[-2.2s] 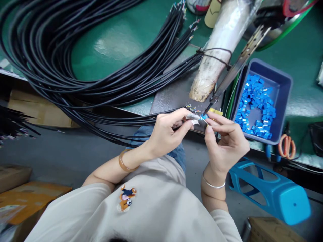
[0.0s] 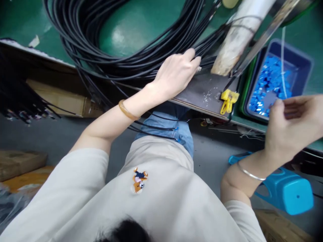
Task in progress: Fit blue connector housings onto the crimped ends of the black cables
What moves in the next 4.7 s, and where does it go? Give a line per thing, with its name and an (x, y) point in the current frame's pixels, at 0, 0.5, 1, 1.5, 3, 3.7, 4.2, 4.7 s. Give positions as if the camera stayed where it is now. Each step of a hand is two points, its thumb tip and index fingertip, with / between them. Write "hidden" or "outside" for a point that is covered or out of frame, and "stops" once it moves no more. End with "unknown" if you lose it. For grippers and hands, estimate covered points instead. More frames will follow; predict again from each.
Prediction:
black cable: hidden hidden hidden hidden (152, 108) (163, 112) stops
small blue connector: hidden hidden hidden hidden (294, 106) (228, 99) (230, 102) (233, 100)
thin silver solder wire: (283, 67) (281, 64) (279, 61) (278, 59) (293, 66) (245, 80) stops
left hand: (198, 70)/(195, 72) (197, 80)/(192, 80) (199, 98)/(194, 97) (197, 102)/(194, 104) (212, 143)/(200, 149) (223, 108)/(213, 109) (225, 109)/(207, 112) (227, 106)/(211, 110)

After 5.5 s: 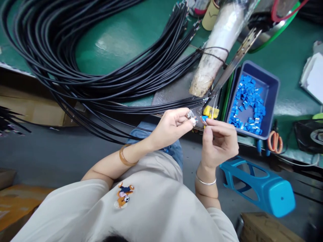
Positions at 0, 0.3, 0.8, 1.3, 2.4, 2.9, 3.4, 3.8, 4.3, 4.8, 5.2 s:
black cable: (143, 129) (147, 127) (147, 123) (146, 122) (145, 122) (145, 124) (145, 123) (146, 122) (144, 123) (144, 125) (142, 136)
small blue connector: (204, 118) (202, 115) (203, 111) (203, 111) (205, 112) (203, 114) (204, 113) (205, 112) (204, 114) (202, 116) (205, 127)
left hand: (197, 123)/(186, 126) (197, 117)/(190, 123) (197, 112)/(190, 117) (194, 113)/(189, 119) (196, 114)/(190, 118) (196, 116)/(187, 121) (196, 115)/(187, 120) (199, 115)/(189, 121) (197, 115)/(187, 120) (196, 118)/(189, 125) (198, 130)/(199, 127)
right hand: (205, 127)/(208, 128) (200, 124)/(201, 126) (202, 120)/(204, 122) (199, 122)/(201, 125) (202, 119)/(204, 117) (202, 120)/(204, 118) (203, 118)/(203, 117) (201, 119)/(203, 118) (202, 119)/(204, 119) (201, 121)/(203, 122) (209, 119)/(213, 124)

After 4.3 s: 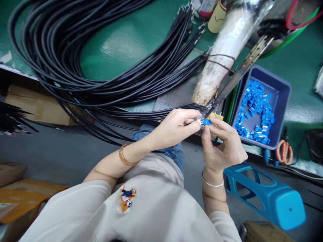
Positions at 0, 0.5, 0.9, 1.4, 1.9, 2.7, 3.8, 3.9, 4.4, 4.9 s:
black cable: (145, 130) (145, 132) (142, 143) (138, 139) (141, 138) (143, 136) (148, 129) stops
small blue connector: (206, 122) (205, 124) (207, 136) (208, 136) (207, 137) (201, 132) (206, 121) stops
thin silver solder wire: (217, 110) (217, 110) (222, 112) (228, 109) (228, 113) (227, 110) (231, 103) (230, 103) (227, 104) (226, 105)
left hand: (199, 124)/(189, 128) (198, 126)/(191, 133) (200, 139)/(201, 136) (200, 137)/(193, 144) (201, 139)/(193, 143) (199, 136)/(189, 139) (200, 121)/(195, 128) stops
right hand: (205, 127)/(206, 128) (204, 129)/(206, 131) (213, 129)/(217, 134) (216, 137)/(215, 132) (215, 137)/(209, 131) (198, 136)/(199, 129) (204, 129)/(208, 129) (205, 129)/(208, 128) (203, 130)/(207, 131) (204, 127)/(207, 127)

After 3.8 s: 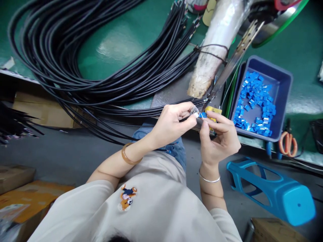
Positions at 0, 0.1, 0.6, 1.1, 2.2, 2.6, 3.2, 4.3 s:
black cable: (145, 126) (145, 125) (144, 126) (144, 126) (135, 134) (139, 133) (145, 128) (145, 126)
small blue connector: (203, 115) (204, 115) (203, 116) (204, 114) (199, 124) (199, 120) (202, 115) (203, 115)
thin silver solder wire: (227, 94) (226, 94) (223, 96) (222, 96) (219, 102) (235, 98) (227, 96) (225, 94)
left hand: (197, 115)/(192, 122) (197, 115)/(193, 122) (197, 116)/(192, 123) (197, 117)/(193, 122) (192, 131)/(190, 139) (191, 127)/(192, 129) (194, 117)/(193, 123) (199, 119)/(194, 125)
right hand: (202, 123)/(205, 122) (203, 123)/(205, 121) (201, 124)/(204, 124) (201, 121)/(204, 120) (195, 130)/(197, 130) (230, 133)/(244, 125) (200, 123)/(203, 123) (203, 122)/(203, 121)

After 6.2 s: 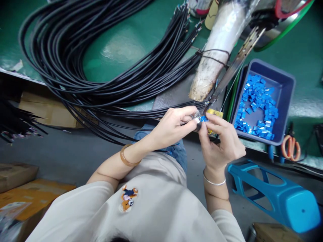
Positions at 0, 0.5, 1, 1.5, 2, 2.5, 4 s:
black cable: (145, 129) (142, 134) (138, 134) (138, 136) (140, 132) (144, 129) (142, 125)
small blue connector: (203, 119) (202, 127) (203, 127) (204, 131) (202, 128) (202, 119) (203, 114)
thin silver solder wire: (226, 98) (224, 101) (225, 104) (225, 108) (230, 107) (225, 102) (223, 99)
left hand: (197, 122)/(192, 127) (198, 134)/(191, 135) (193, 135)/(193, 137) (197, 141)/(193, 143) (196, 133)/(189, 136) (199, 127)/(192, 127) (200, 120)/(199, 122)
right hand: (203, 125)/(202, 125) (208, 129)/(207, 128) (208, 134)/(207, 133) (199, 139)/(200, 139) (221, 135)/(228, 132) (201, 127)/(203, 128) (204, 123)/(206, 122)

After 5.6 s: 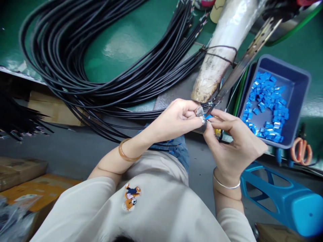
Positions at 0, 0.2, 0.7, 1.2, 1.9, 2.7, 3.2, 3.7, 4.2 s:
black cable: (144, 126) (144, 126) (137, 140) hidden hidden hidden hidden hidden hidden
black cable: hidden hidden hidden hidden (140, 138) (150, 136) (134, 126) (150, 131) (139, 131)
small blue connector: (208, 117) (205, 118) (202, 146) hidden hidden hidden hidden hidden hidden
small blue connector: hidden hidden hidden hidden hidden hidden (267, 117) (266, 135) (213, 130)
thin silver solder wire: (230, 99) (230, 99) (235, 113) (245, 95) (255, 79) (265, 77) (254, 94) (250, 115) (227, 108)
left hand: (201, 124)/(194, 125) (200, 125)/(192, 126) (194, 150)/(192, 153) (179, 112)/(178, 117) (193, 155)/(192, 159) (197, 151)/(192, 158) (182, 128)/(184, 124) (211, 138)/(214, 136) (198, 136)/(189, 136)
right hand: (207, 125)/(207, 125) (207, 126)/(205, 126) (213, 134)/(217, 132) unknown

